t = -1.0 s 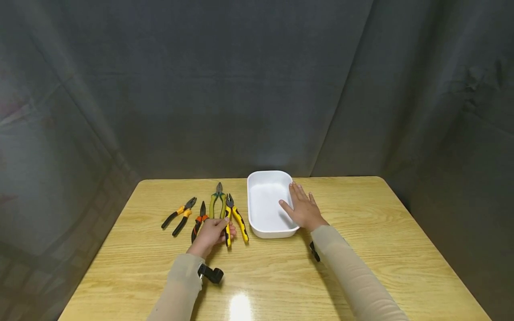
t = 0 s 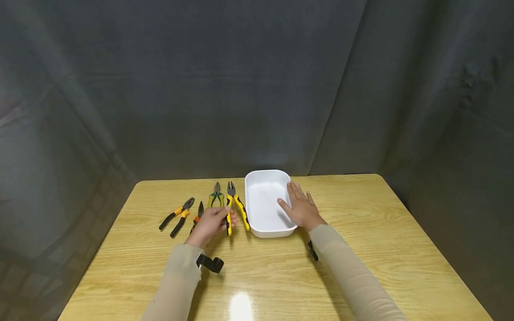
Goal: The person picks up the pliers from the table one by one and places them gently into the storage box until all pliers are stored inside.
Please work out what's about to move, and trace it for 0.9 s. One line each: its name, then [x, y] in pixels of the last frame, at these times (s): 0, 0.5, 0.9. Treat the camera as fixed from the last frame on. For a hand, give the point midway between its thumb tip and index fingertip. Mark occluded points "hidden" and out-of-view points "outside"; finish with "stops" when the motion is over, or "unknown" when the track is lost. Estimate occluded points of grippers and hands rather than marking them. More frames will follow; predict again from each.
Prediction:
yellow and black pliers: [234, 201] [241, 196] [242, 194]
left hand: [234, 212] [242, 206] [244, 204]

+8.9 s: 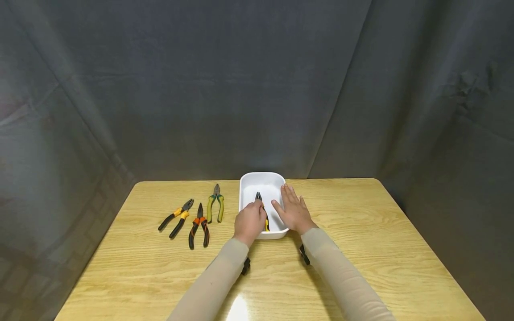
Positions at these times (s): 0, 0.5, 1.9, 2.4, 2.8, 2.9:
left hand: [265, 209] [266, 211] [242, 205] [234, 204] [229, 203] [227, 203]

